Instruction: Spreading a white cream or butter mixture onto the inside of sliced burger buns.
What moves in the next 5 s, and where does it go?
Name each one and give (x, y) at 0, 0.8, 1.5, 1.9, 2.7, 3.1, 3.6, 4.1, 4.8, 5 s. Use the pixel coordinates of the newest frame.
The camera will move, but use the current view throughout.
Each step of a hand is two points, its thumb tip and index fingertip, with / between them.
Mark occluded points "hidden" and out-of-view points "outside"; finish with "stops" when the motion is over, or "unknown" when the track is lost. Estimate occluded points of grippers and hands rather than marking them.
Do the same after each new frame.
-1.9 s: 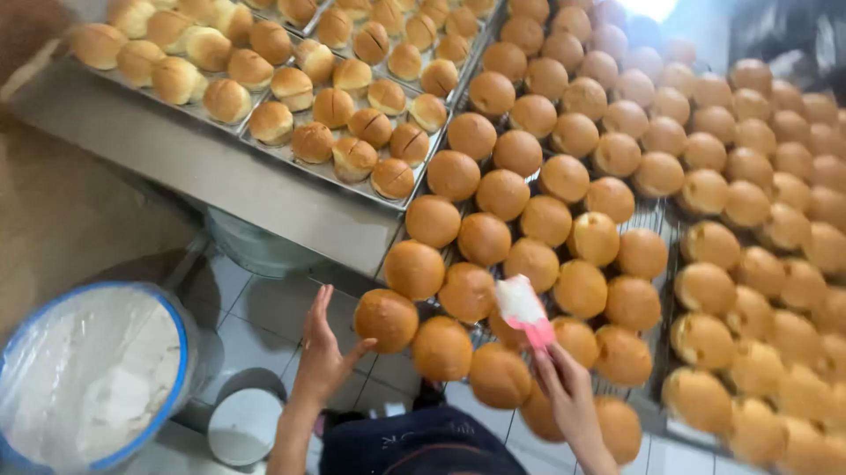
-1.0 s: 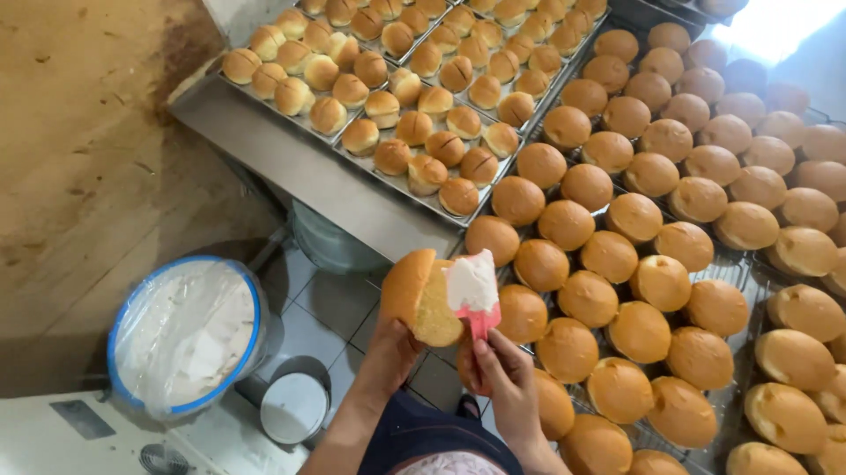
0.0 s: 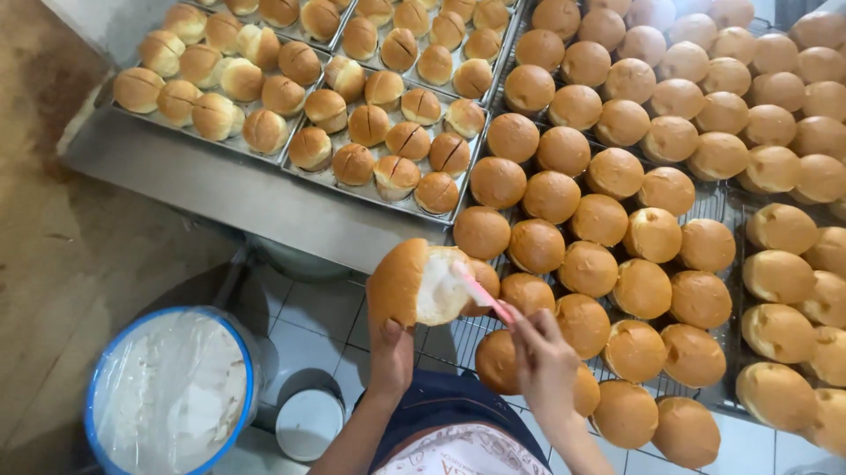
pink spatula: (481, 293) (466, 313) (449, 330) (565, 302) (553, 295) (495, 276) (497, 301) (484, 328) (464, 327) (554, 316)
sliced burger bun: (418, 284) (425, 289) (423, 289) (434, 325) (469, 330) stops
sliced burger bun: (478, 285) (478, 285) (478, 285) (478, 285) (445, 258) (453, 276) (477, 288) (468, 293) (448, 275) (435, 264)
left hand: (391, 326)/(384, 272) (392, 326)/(389, 282) (390, 324)/(379, 282) (423, 319)/(410, 299) (452, 257)/(422, 229) (427, 293)/(443, 258) (453, 319)/(439, 273) (440, 322)/(426, 277) (409, 298)/(413, 266) (407, 252)/(404, 236)
right hand: (513, 333)/(507, 307) (514, 351)/(501, 327) (499, 353)/(489, 334) (564, 342)/(553, 326) (558, 338)/(542, 327) (505, 320)/(492, 321) (542, 347)/(529, 310) (533, 366)/(521, 338) (511, 364)/(500, 340) (558, 358)/(552, 357)

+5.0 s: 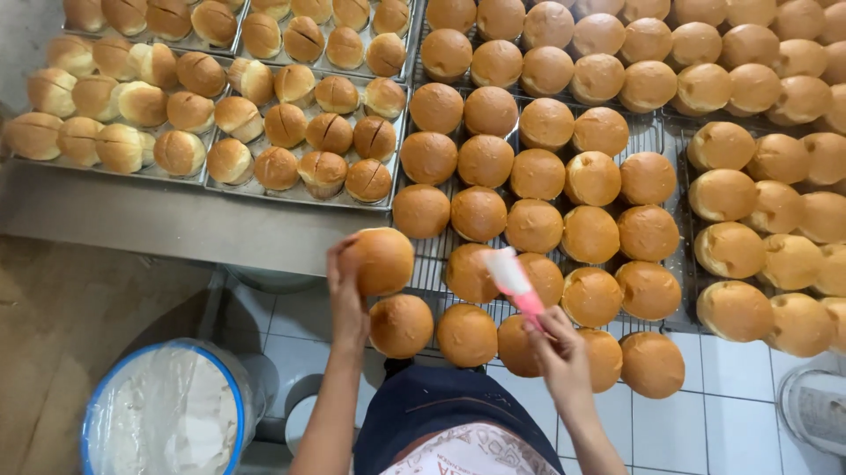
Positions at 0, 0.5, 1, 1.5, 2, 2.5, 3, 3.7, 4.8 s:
pink spatula: (516, 286) (542, 281) (505, 289) (505, 266) (479, 277) (436, 301) (438, 325) (427, 322) (525, 300)
sliced burger bun: (378, 261) (414, 263) stops
sliced burger bun: (420, 211) (420, 211) (416, 209) (351, 229) (424, 277) (413, 271) (417, 274) (408, 264) (423, 211)
left hand: (348, 255)/(350, 236) (437, 229)/(401, 192) (431, 224)/(386, 176) (310, 223)/(355, 211) (388, 281)/(406, 254) (389, 293)/(383, 261) (391, 301)/(376, 264) (378, 281)/(372, 243) (449, 178)/(421, 118)
right hand: (525, 328)/(520, 328) (548, 330)/(541, 314) (524, 333)/(514, 327) (518, 310)/(507, 303) (491, 319)/(481, 318) (488, 336)/(466, 302) (477, 349)/(467, 328) (482, 346)/(464, 320) (538, 344)/(535, 335)

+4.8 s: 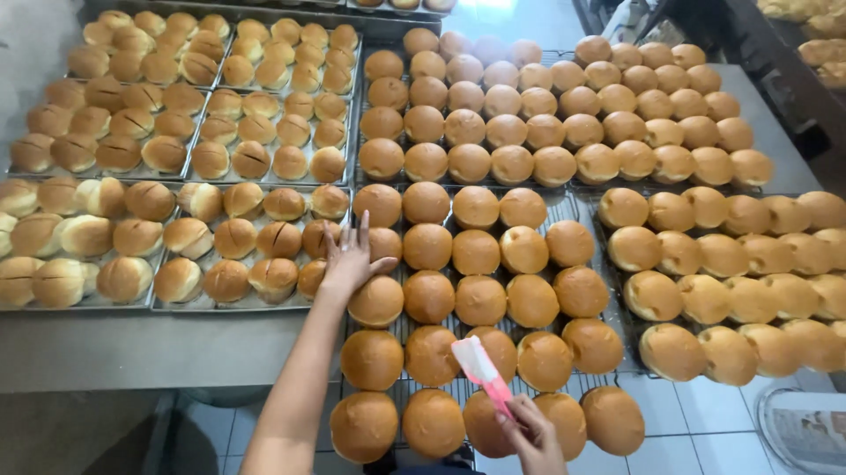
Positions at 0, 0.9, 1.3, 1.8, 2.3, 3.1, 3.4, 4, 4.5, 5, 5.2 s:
pink spatula: (484, 373) (446, 354) (438, 379) (431, 416) (445, 394) (468, 361) (447, 352) (446, 386) (486, 373) (513, 382) (502, 379)
sliced burger bun: (382, 245) (400, 371) (407, 372) (405, 371) (391, 372) (394, 383) (399, 401) (394, 379) (366, 311) (385, 253) (372, 254)
left hand: (395, 261)/(362, 211) (365, 389)/(384, 340) (394, 409)/(365, 368) (387, 412)/(355, 365) (374, 404)/(340, 363) (357, 413)/(342, 345) (370, 415)/(380, 342) (349, 395)/(370, 361) (302, 315)/(340, 287) (383, 235)/(378, 228) (381, 226)/(372, 212)
right hand: (503, 418)/(500, 409) (464, 405)/(453, 401) (485, 425)/(463, 387) (476, 452)/(462, 424) (481, 439)/(468, 421) (499, 406)/(496, 405) (484, 376)/(479, 369) (485, 409)/(472, 387) (505, 419)/(502, 419) (525, 429)/(518, 416) (518, 426)/(512, 416)

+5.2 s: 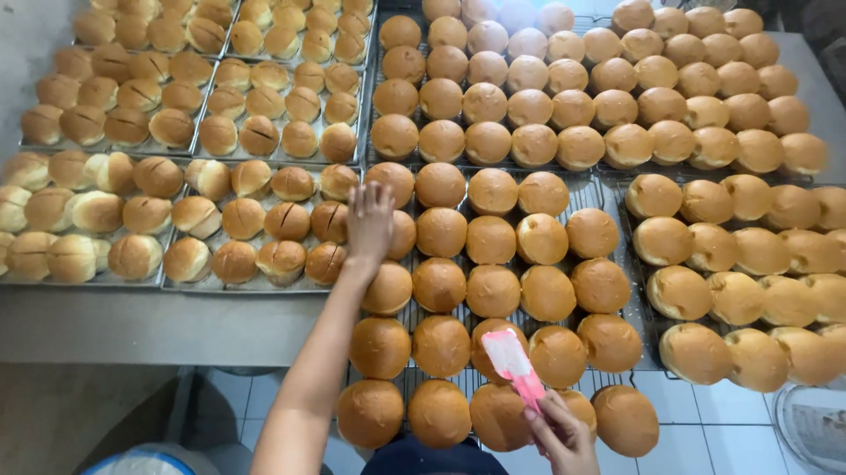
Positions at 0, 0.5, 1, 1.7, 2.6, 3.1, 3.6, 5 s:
pink spatula: (516, 367) (505, 370) (417, 329) (441, 373) (424, 400) (484, 377) (425, 369) (509, 359)
sliced burger bun: (390, 183) (386, 161) (402, 375) (411, 364) (398, 358) (383, 353) (393, 356) (366, 186)
left hand: (395, 204)/(386, 189) (412, 168)/(354, 132) (370, 371)/(413, 332) (376, 397)/(365, 354) (369, 395)/(348, 350) (354, 389)/(332, 348) (363, 394)/(340, 354) (439, 197)/(409, 152)
right hand: (530, 415)/(524, 404) (517, 417)/(517, 398) (435, 380)/(423, 363) (491, 416)/(472, 382) (488, 437)/(461, 398) (509, 429)/(510, 415) (477, 410)/(457, 375) (513, 415)/(501, 388)

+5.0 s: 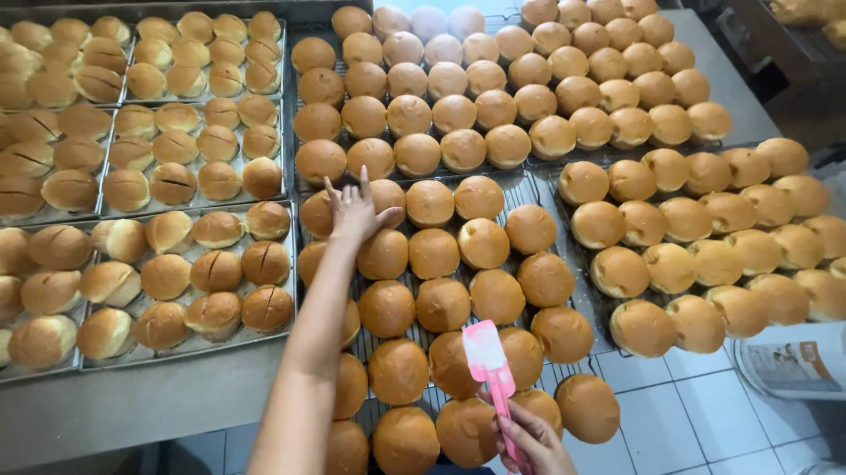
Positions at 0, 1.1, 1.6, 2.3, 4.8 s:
pink spatula: (492, 365) (413, 375) (415, 385) (392, 424) outside
sliced burger bun: (385, 201) (371, 371) (374, 388) outside hidden
left hand: (398, 210)/(360, 167) (359, 417)/(325, 372) (369, 439)/(327, 394) outside unknown
right hand: (505, 423)/(488, 396) (461, 407)/(441, 376) (466, 423)/(450, 395) (437, 446)/(430, 435) outside

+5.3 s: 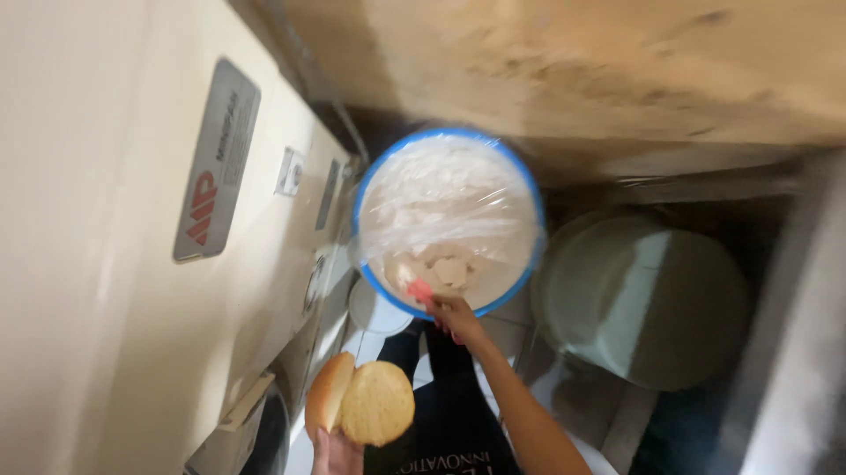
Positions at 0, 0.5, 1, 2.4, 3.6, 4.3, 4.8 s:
pink spatula: (418, 289) (625, 442) outside outside outside outside outside
sliced burger bun: (360, 401) (601, 434) outside outside outside stops
left hand: (316, 429)/(336, 391) (544, 464)/(529, 346) outside outside outside outside outside
right hand: (432, 309)/(426, 307) outside outside outside outside outside outside

